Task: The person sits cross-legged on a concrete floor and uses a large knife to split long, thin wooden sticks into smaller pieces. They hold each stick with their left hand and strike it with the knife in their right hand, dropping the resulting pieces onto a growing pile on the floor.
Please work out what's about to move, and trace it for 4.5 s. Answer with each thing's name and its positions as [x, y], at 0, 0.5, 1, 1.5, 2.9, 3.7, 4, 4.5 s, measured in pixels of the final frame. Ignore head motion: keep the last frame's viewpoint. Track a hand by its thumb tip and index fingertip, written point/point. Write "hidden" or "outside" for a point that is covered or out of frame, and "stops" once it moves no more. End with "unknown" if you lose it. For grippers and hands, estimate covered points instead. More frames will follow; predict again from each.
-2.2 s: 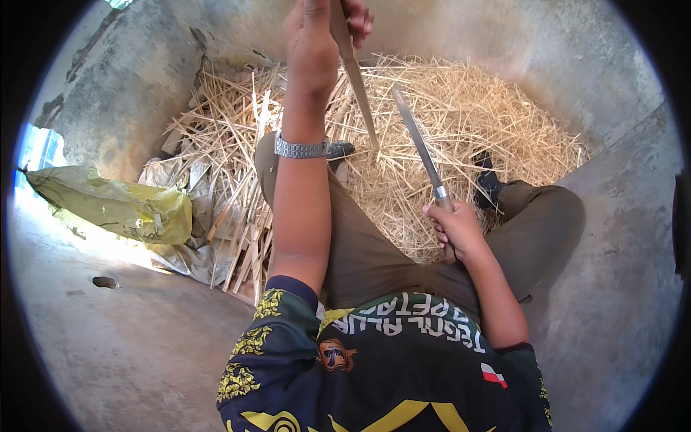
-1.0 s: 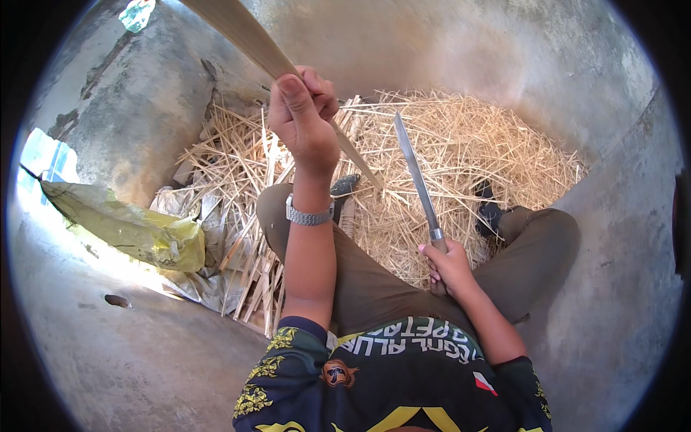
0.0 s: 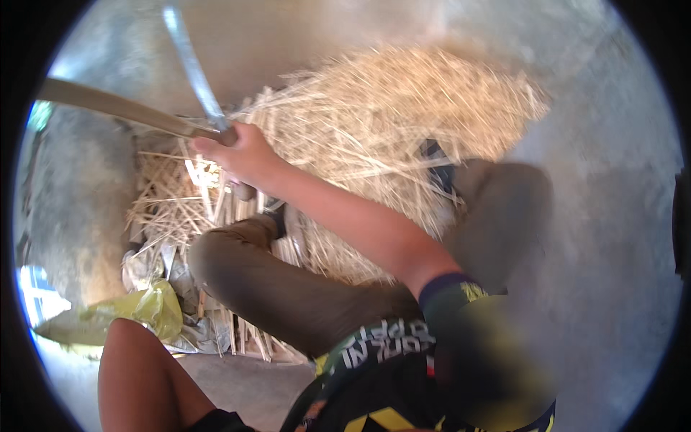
large knife with wooden handle: [211, 105] [237, 84] [233, 110] [290, 185] [340, 183] [311, 207] [316, 184] [313, 183]
long flat bamboo stick: [178, 126] [184, 91] [151, 119] [127, 185] [135, 236] [129, 200] [120, 213] [131, 214]
right hand: [195, 143]/[211, 149] [213, 119]/[227, 128] [216, 153]/[233, 161] [292, 234]/[313, 238] [325, 248]/[337, 261] [331, 254]/[348, 262] stops

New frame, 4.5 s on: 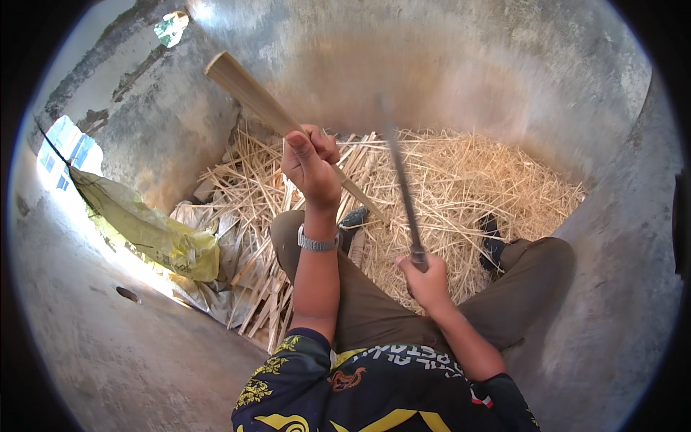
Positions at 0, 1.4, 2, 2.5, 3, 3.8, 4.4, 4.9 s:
large knife with wooden handle: [407, 203] [397, 228] [384, 227] [387, 236] [381, 230] [384, 229] [378, 250] [366, 240]
long flat bamboo stick: [303, 138] [301, 143] [311, 157] [321, 156] [324, 156] [311, 154] [351, 184] [373, 180]
left hand: [287, 139]/[317, 141] [283, 138]/[314, 142] [270, 146]/[306, 149] [261, 154]/[310, 148] [270, 144]/[311, 141] [272, 135]/[300, 128] outside/[445, 406] [379, 427]/[440, 416]
right hand: [400, 260]/[407, 273] [398, 270]/[407, 280] [398, 280]/[409, 287] [398, 279]/[406, 289] [393, 273]/[403, 282] [397, 276]/[405, 283] [392, 286]/[398, 290] [390, 281]/[393, 284]

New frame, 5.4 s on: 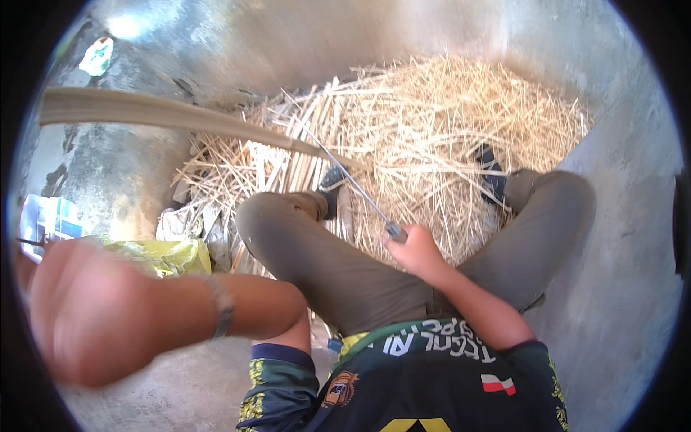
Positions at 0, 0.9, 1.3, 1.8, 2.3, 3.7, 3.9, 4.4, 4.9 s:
large knife with wooden handle: [362, 192] [380, 175] [372, 193] [379, 193] [362, 177] [400, 192] [400, 202] [401, 139] [397, 197]
long flat bamboo stick: [232, 127] [188, 120] [189, 128] [201, 134] [196, 137] [303, 88] [304, 91] [297, 82] [316, 67]
right hand: [385, 240]/[399, 249] [388, 231]/[400, 240] [390, 242]/[402, 250] [399, 232]/[407, 239] [377, 224]/[386, 228] [406, 213]/[412, 221] [411, 226]/[416, 231] [396, 178]/[400, 187] [401, 213]/[406, 220]

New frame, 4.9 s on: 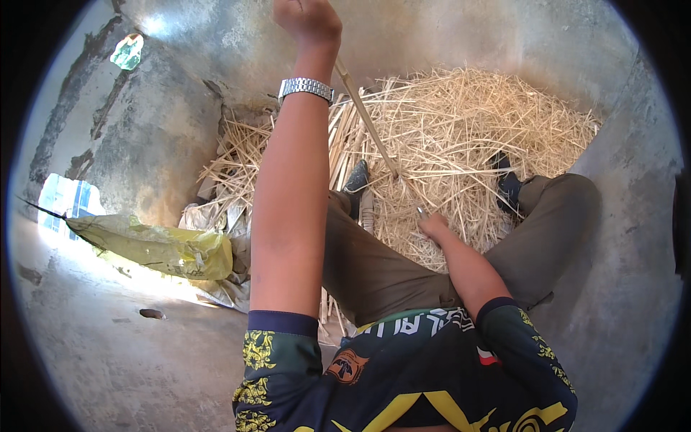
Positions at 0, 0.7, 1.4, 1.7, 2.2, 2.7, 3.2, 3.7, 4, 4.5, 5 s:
large knife with wooden handle: [416, 202] [417, 197] [416, 197] [417, 209] [417, 203] [418, 205] [419, 204] [424, 128] [393, 115] [370, 128] [355, 162]
long flat bamboo stick: [344, 73] [341, 80] [348, 80] [340, 80] [330, 84] [284, 73] [325, 82] [295, 91] [284, 95] [293, 87] [315, 74]
left hand: outside outside outside outside outside [109, 10]/outside outside [178, 37]/[212, 39] [159, 45]/[200, 48] [180, 23]/[221, 33] outside/[262, 9]
right hand: [419, 218]/[423, 225] [427, 212]/[431, 219] [415, 209]/[423, 214] [421, 227]/[425, 233] [421, 218]/[423, 223] [424, 217]/[424, 226] [422, 221]/[424, 225] [434, 154]/[442, 161] [379, 157]/[386, 166] [375, 176]/[386, 189] [365, 202]/[373, 212]

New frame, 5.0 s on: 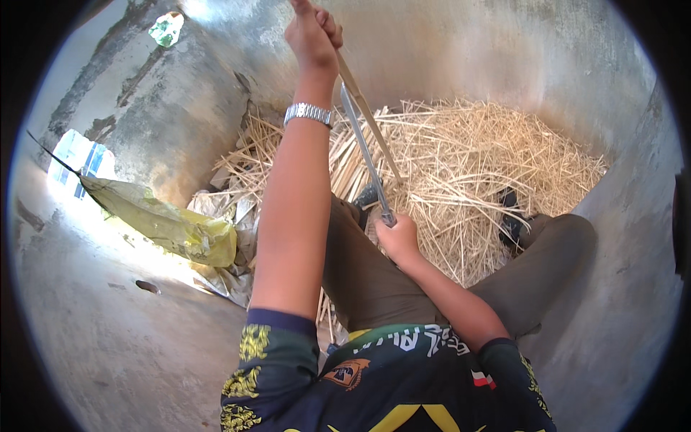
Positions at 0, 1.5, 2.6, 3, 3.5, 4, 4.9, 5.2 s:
large knife with wooden handle: [374, 176] [403, 186] [393, 169] [451, 154] [488, 155] [435, 144] [410, 165] [452, 134]
long flat bamboo stick: [353, 89] [330, 96] [342, 74] [353, 80] [360, 87] [348, 89] [378, 102] [355, 87]
left hand: outside/[314, 18] [256, 19]/[287, 43] outside outside outside outside outside outside
right hand: [376, 216]/[382, 226] [398, 217]/[402, 222] [394, 209]/[399, 216] [398, 195]/[405, 205] [433, 175]/[440, 194] [407, 187]/[415, 198] [408, 208]/[416, 213] [415, 185]/[423, 198]

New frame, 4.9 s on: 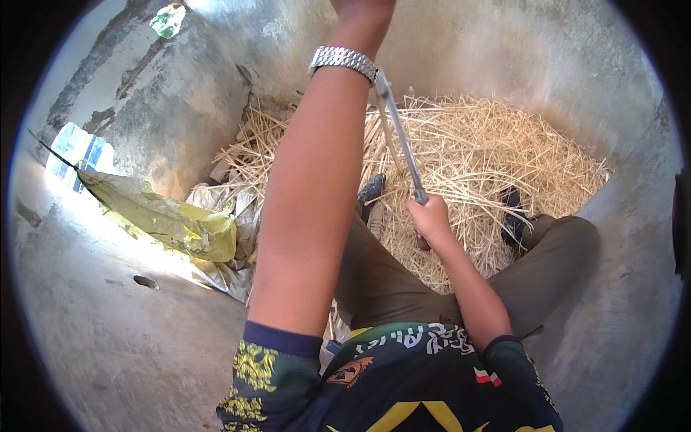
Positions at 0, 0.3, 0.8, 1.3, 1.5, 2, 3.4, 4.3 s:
large knife with wooden handle: [409, 162] [454, 132] [414, 160] [402, 174] [456, 140] [435, 139] [393, 170] [418, 152]
long flat bamboo stick: [379, 97] [355, 82] [355, 81] [346, 85] [352, 90] [348, 89] [335, 85] [351, 93]
right hand: [407, 206]/[415, 211] [416, 183]/[423, 196] [405, 203]/[412, 209] [401, 213]/[408, 215] [419, 184]/[427, 191] [415, 186]/[421, 196] [398, 203]/[405, 213] [410, 191]/[419, 203]

